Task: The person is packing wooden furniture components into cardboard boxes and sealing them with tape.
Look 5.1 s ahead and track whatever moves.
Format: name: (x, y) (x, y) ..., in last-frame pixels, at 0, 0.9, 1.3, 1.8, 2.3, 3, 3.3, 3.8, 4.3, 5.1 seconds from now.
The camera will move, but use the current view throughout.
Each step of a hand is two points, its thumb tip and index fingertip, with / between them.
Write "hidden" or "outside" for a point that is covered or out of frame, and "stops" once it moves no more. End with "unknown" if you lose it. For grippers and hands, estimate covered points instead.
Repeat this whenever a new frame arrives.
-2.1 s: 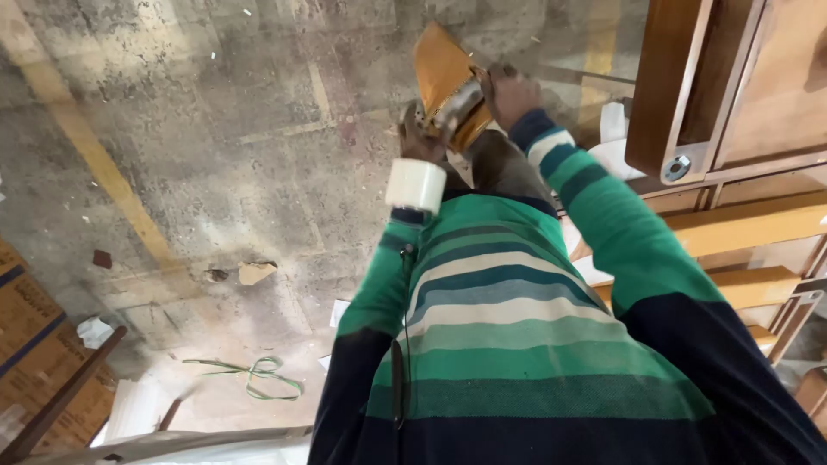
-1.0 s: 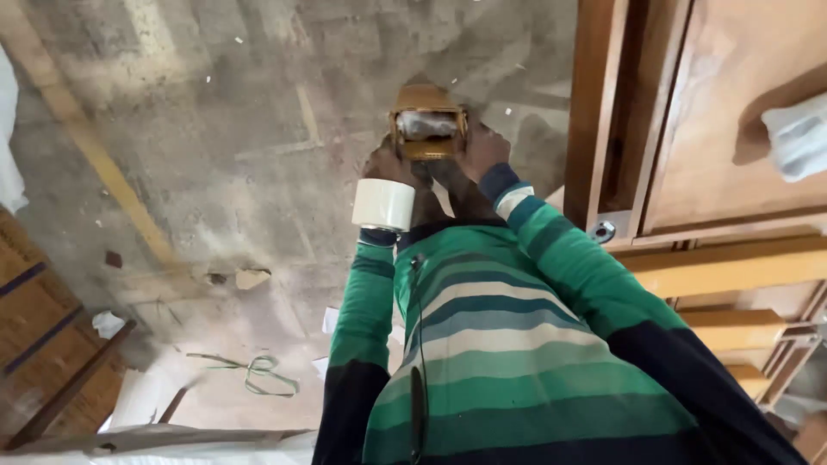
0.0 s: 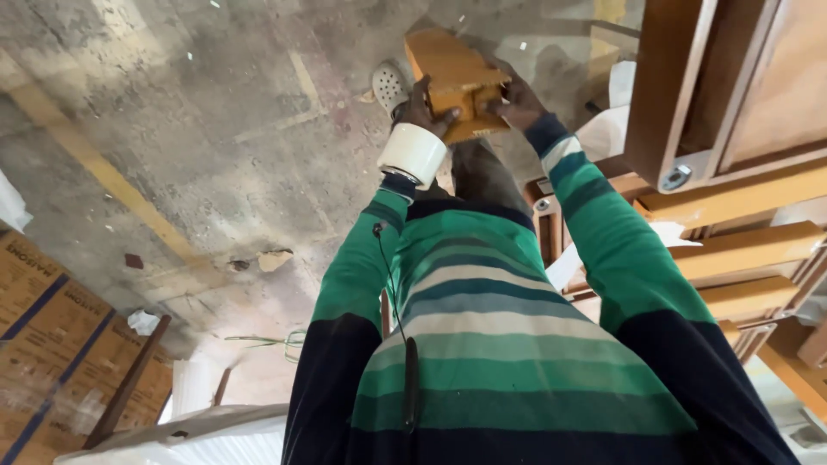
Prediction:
long brown cardboard box: (455, 83) (446, 68) (459, 71) (468, 78) (462, 84) (448, 59) (465, 63) (443, 47) (457, 69) (457, 120)
roll of clear packing tape: (412, 155) (406, 140) (419, 132) (409, 154) (406, 128) (395, 132) (411, 84) (436, 99) (468, 127) (488, 208)
left hand: (458, 107)/(427, 68) (455, 92)/(430, 64) (461, 86)/(465, 60) (446, 121)/(472, 102) (458, 105)/(456, 53) (453, 101)/(453, 64) (446, 17)/(452, 4) (445, 114)/(452, 86) (447, 102)/(444, 90) (464, 125)/(461, 122)
right hand: (482, 103)/(483, 57) (480, 96)/(478, 55) (473, 84)/(486, 63) (497, 108)/(492, 47) (466, 100)/(474, 57) (471, 63)/(473, 50) (424, 129)/(447, 60) (431, 122)/(472, 94) (458, 153)/(497, 130) (489, 201)/(486, 201)

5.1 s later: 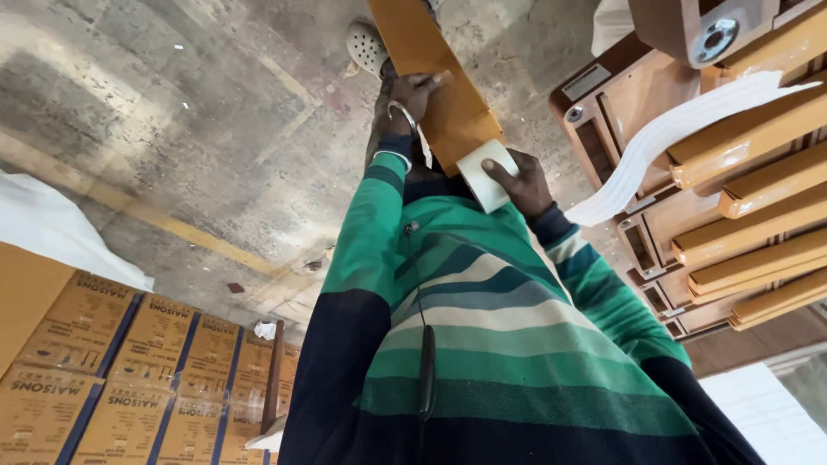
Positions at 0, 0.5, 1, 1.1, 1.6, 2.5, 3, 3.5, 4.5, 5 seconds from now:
long brown cardboard box: (437, 78) (425, 63) (428, 53) (414, 35) (392, 7) (408, 17) (386, 3) outside (387, 18) outside
roll of clear packing tape: (488, 176) (484, 166) (477, 124) (458, 103) (424, 87) (468, 54) (450, 67) (503, 40) outside (455, 42)
left hand: (445, 80)/(443, 77) (481, 110)/(479, 77) (413, 64)/(410, 32) (417, 109)/(410, 49) (365, 40)/(331, 2) (448, 52)/(445, 18) (438, 31)/(433, 20) (445, 24)/(439, 20) (450, 84)/(443, 70) outside
right hand: (485, 169)/(486, 167) (479, 155)/(483, 149) (478, 124)/(491, 118) (459, 103)/(467, 92) (419, 77)/(422, 75) (459, 64)/(458, 40) (434, 33)/(444, 3) (476, 51)/(474, 44) (430, 36)/(427, 16) (471, 54)/(472, 39)

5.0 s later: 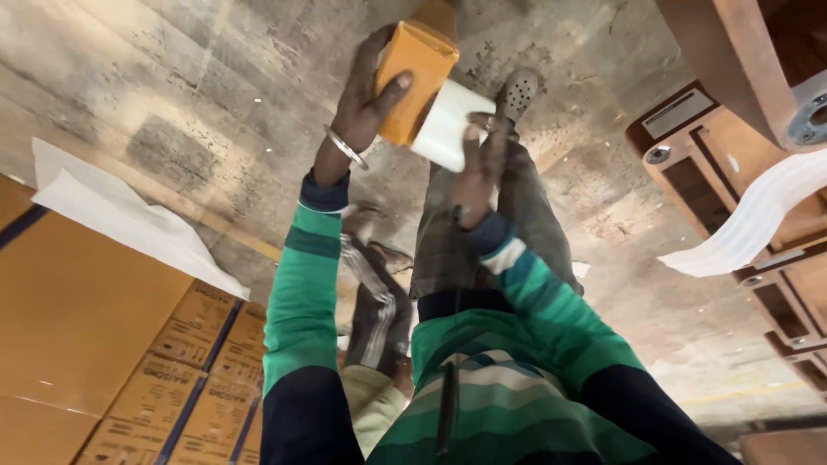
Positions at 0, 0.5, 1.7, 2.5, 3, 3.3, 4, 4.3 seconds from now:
long brown cardboard box: (416, 78) (418, 84) (389, 168) (260, 160) outside hidden hidden hidden
roll of clear packing tape: (452, 125) (465, 85) (510, 172) hidden hidden outside hidden hidden
left hand: (408, 82)/(387, 24) (370, 96)/(380, 88) (372, 170)/(292, 109) unknown
right hand: (472, 137)/(474, 120) (467, 85)/(487, 56) (495, 159)/(507, 141) (332, 195)/(313, 173) outside unknown

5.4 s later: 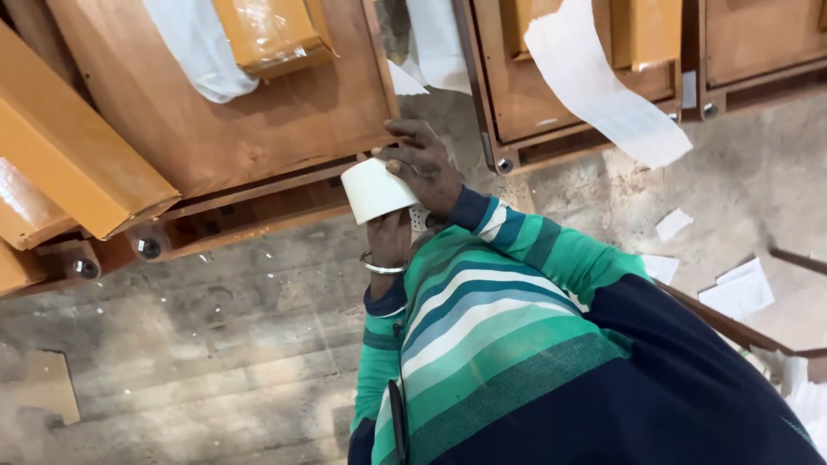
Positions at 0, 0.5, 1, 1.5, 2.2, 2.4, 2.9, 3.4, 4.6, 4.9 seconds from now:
roll of clear packing tape: (379, 189) (366, 235) (235, 216) (158, 274) outside hidden hidden hidden (222, 401) (265, 368)
long brown cardboard box: (15, 269) (15, 269) (15, 269) (15, 269) (1, 272) (55, 371) (30, 348) hidden (200, 319) (233, 296)
furniture leg wrapped in white foam: (196, 45) (196, 45) (196, 45) (196, 45) (196, 45) (196, 45) (196, 45) (196, 45) outside (76, 0)
left hand: (394, 205)/(384, 182) (353, 160)/(311, 136) (167, 161)/(101, 218) (165, 213)/(88, 234) (127, 409)/(30, 406) unknown
right hand: (386, 170)/(377, 155) (388, 227)/(367, 163) (391, 132)/(367, 110) (258, 161)/(234, 140) (72, 307)/(5, 251) (100, 356)/(23, 320) (111, 335)/(69, 307) (114, 195)/(65, 130) outside (138, 18)/(153, 9)

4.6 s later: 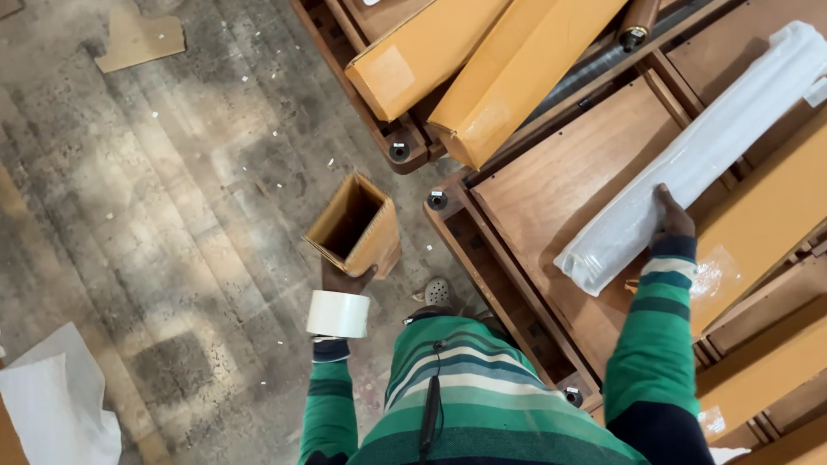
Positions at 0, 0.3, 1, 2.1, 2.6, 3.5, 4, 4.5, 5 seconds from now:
roll of clear packing tape: (337, 314) (355, 326) (387, 356) (394, 387) (394, 391) (386, 425) (324, 417) (316, 429) (312, 432)
long brown cardboard box: (354, 227) (370, 246) (403, 305) (396, 343) (398, 348) (382, 363) (339, 360) (343, 354) (350, 360)
furniture leg wrapped in white foam: (691, 158) (692, 171) (544, 346) (555, 453) outside (493, 438) (335, 379) (338, 371) (349, 382)
left hand: (363, 258)/(340, 224) (354, 269)/(357, 248) (406, 336)/(378, 313) (396, 361)/(384, 342) (398, 363)/(391, 343) (427, 405)/(409, 368) (372, 394)/(353, 367) (346, 382)/(323, 364) (339, 390)/(337, 398)
right hand: (660, 183)/(678, 187) (671, 191)/(667, 189) (584, 429)/(588, 385) outside outside (459, 382)/(465, 382) (405, 354)/(411, 344) (379, 355)/(385, 341) (394, 364)/(407, 361)

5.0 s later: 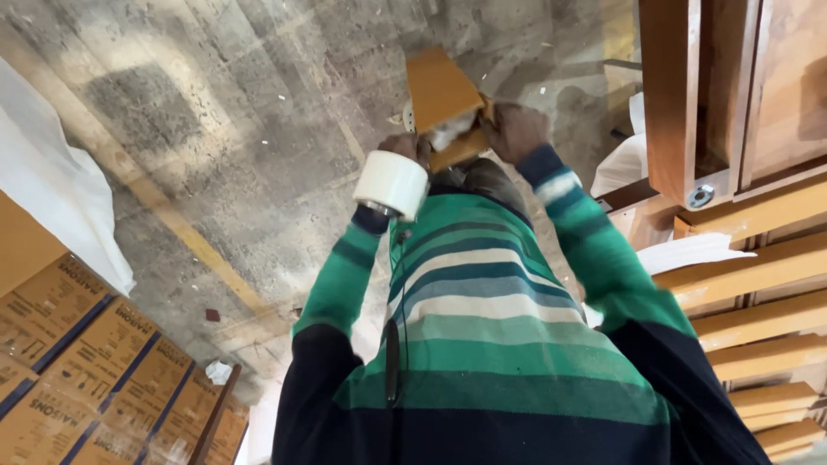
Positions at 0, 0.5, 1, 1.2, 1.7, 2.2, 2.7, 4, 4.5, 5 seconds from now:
roll of clear packing tape: (390, 185) (416, 156) (410, 145) (416, 144) (404, 149) (424, 148) (447, 142) (424, 154) (435, 162) (442, 214)
long brown cardboard box: (445, 103) (470, 92) (461, 93) (466, 91) (478, 93) (472, 90) (477, 93) (482, 105) (493, 107) (478, 127)
furniture leg wrapped in white foam: (450, 130) (470, 107) hidden hidden hidden hidden hidden hidden hidden hidden
left hand: (428, 140)/(419, 151) (450, 122)/(440, 124) (462, 118)/(438, 96) (459, 103)/(443, 86) (465, 142)/(450, 92) (465, 108)/(453, 89) (473, 117)/(471, 93) (470, 147)/(466, 85) (486, 143)/(479, 97) (478, 187)/(475, 151)
right hand: (482, 122)/(495, 121) (495, 122)/(508, 124) (485, 110)/(494, 97) (472, 111)/(501, 80) (484, 112)/(500, 83) (486, 121)/(488, 88) (485, 112)/(493, 100) (479, 126)/(477, 93) (485, 131)/(482, 101) (481, 174)/(495, 152)

